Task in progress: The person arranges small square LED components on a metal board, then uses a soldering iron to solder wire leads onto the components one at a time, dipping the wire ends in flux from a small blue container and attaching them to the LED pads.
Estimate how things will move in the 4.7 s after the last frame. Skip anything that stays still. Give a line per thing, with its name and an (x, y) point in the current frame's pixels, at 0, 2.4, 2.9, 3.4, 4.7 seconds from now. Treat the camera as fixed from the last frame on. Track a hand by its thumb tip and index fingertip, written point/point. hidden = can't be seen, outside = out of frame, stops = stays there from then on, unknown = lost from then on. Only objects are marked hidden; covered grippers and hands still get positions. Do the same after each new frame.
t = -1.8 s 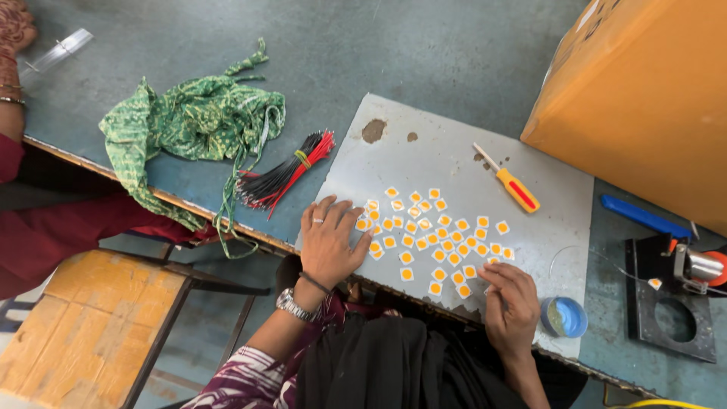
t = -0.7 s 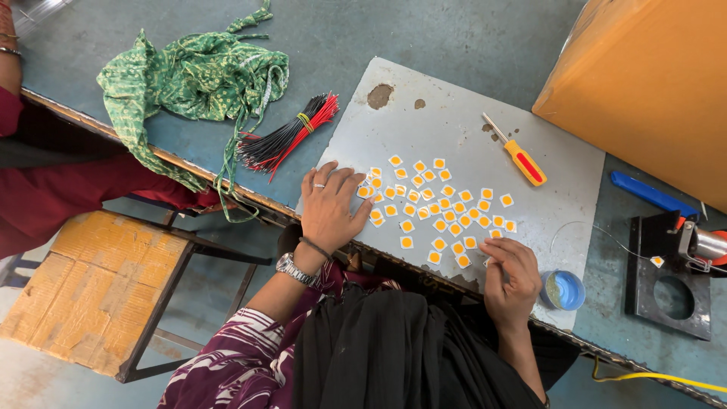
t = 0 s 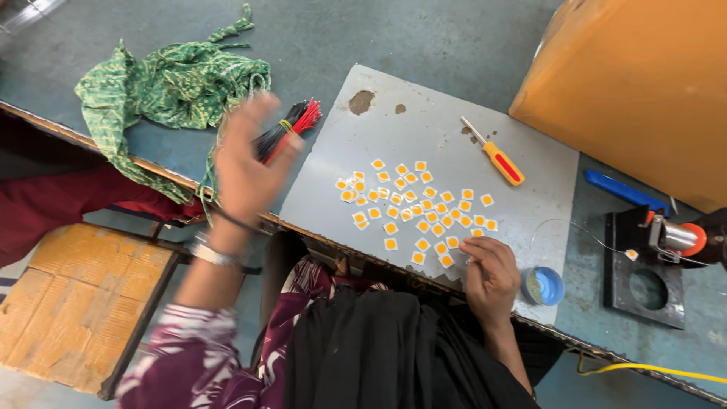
Jwco printed cardboard box: hidden hidden (324, 24) (342, 39) (314, 76)
right hand: (476, 260)/(465, 246) (377, 220)/(367, 205) (377, 219)/(366, 205) (378, 224)/(367, 211) (389, 273)/(390, 258)

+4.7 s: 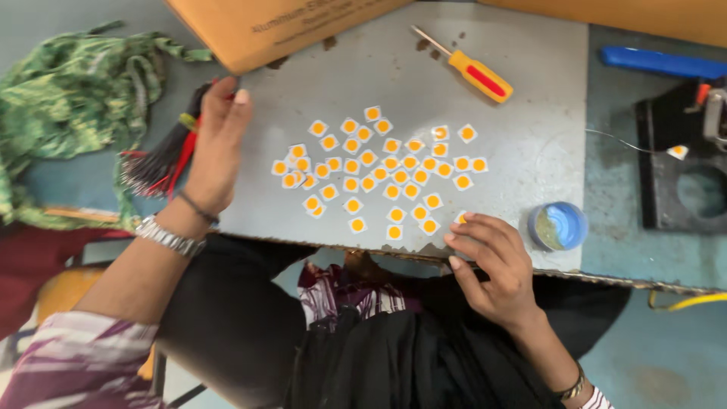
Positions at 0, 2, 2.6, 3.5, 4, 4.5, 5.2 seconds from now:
square yellow LED chip: (317, 210) (317, 210) (317, 210) (317, 210) (317, 210) (317, 210) (384, 212)
left hand: (244, 97)/(237, 80) (356, 167)/(333, 140) (370, 144)/(348, 122) (377, 132)/(352, 132) unknown
right hand: (453, 254)/(451, 238) (411, 269)/(409, 233) (387, 256)/(401, 210) (372, 219)/(385, 180) (379, 220)/(385, 178) (411, 310)/(387, 278) (388, 263)/(377, 222)

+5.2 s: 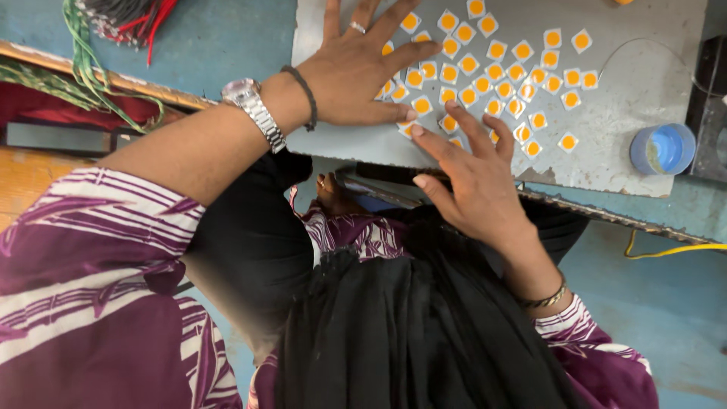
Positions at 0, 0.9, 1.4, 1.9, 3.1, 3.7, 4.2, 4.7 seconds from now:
square yellow LED chip: (456, 143) (456, 143) (456, 143) (456, 143) (456, 143) (456, 143) (482, 125) (520, 126)
square yellow LED chip: (409, 130) (444, 134) (444, 134) (444, 134) (444, 134) (444, 134) (444, 134) (449, 127)
square yellow LED chip: hidden (422, 129) (426, 118) (426, 118) (426, 118) (426, 118) (426, 118) (425, 111)
left hand: (406, 115)/(434, 44) (429, 120)/(461, 51) (449, 74)/(419, 40) unknown
right hand: (418, 181)/(418, 132) (482, 163)/(485, 123) (510, 152)/(519, 114) (543, 135)/(590, 84) (498, 120)/(539, 42) (454, 128)/(458, 38) (446, 144)/(420, 98) (478, 146)/(465, 75)

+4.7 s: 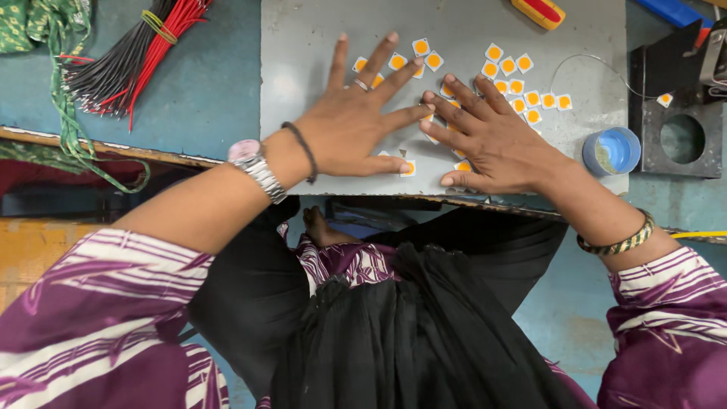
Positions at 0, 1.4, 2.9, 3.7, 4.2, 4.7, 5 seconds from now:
left hand: (406, 170)/(427, 108) (369, 159)/(354, 65) (476, 191)/(494, 118) (483, 188)/(494, 120) (462, 117)/(474, 88) (450, 160)/(470, 120) (475, 168)/(488, 118)
right hand: (437, 182)/(415, 121) (393, 123)/(371, 45) (507, 148)/(537, 83) (504, 148)/(538, 81) (532, 138)/(576, 70) (522, 131)/(542, 71) (520, 139)/(538, 76)

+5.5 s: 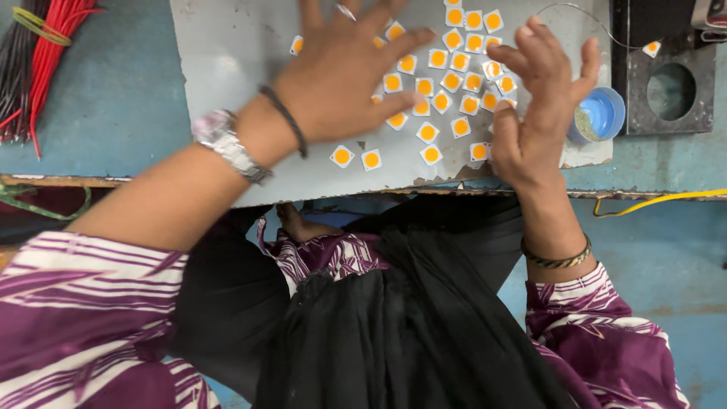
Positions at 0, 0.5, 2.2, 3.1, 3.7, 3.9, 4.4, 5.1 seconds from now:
left hand: (408, 101)/(420, 42) (278, 95)/(291, 23) (306, 103)/(308, 64) (308, 128)/(309, 98) (302, 120)/(303, 90) (307, 119)/(308, 90) (323, 108)/(324, 97) (332, 110)/(337, 84)
right hand: (503, 108)/(521, 32) (445, 116)/(406, 74) (394, 108)/(325, 54) (408, 122)/(347, 98) (371, 110)/(328, 77) (339, 113)/(310, 75) (327, 116)/(331, 92) (358, 133)/(322, 52)

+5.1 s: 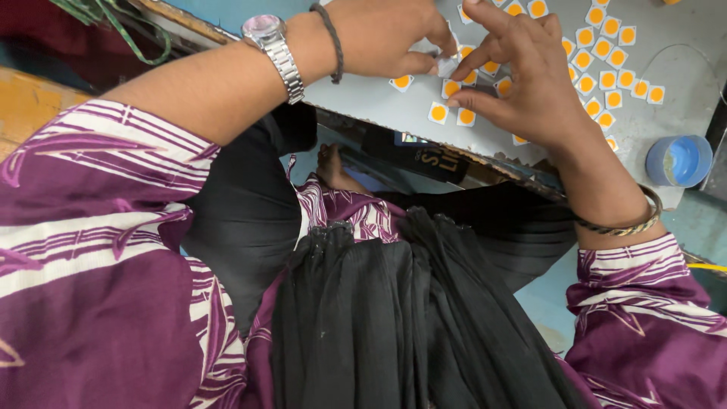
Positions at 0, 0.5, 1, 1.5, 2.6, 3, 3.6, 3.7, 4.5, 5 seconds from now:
square yellow LED chip: (437, 112) (437, 112) (437, 112) (437, 112) (437, 112) (446, 123) (442, 135) stops
left hand: (436, 71)/(449, 50) (412, 85)/(416, 74) (403, 110)/(426, 48) (400, 149)/(431, 97) (410, 122)/(419, 9) (439, 124)/(457, 19) (450, 121)/(474, 19) (449, 127)/(487, 39) (438, 190)/(486, 134) (472, 121)/(509, 50)
right hand: (451, 101)/(468, 7) (448, 105)/(469, 10) (490, 97)/(466, 38) (490, 112)/(479, 32) (611, 33)/outside (628, 33)/outside (493, 84)/(497, 7) (496, 95)/(501, 18) (510, 143)/(495, 100) (675, 162)/(691, 105)

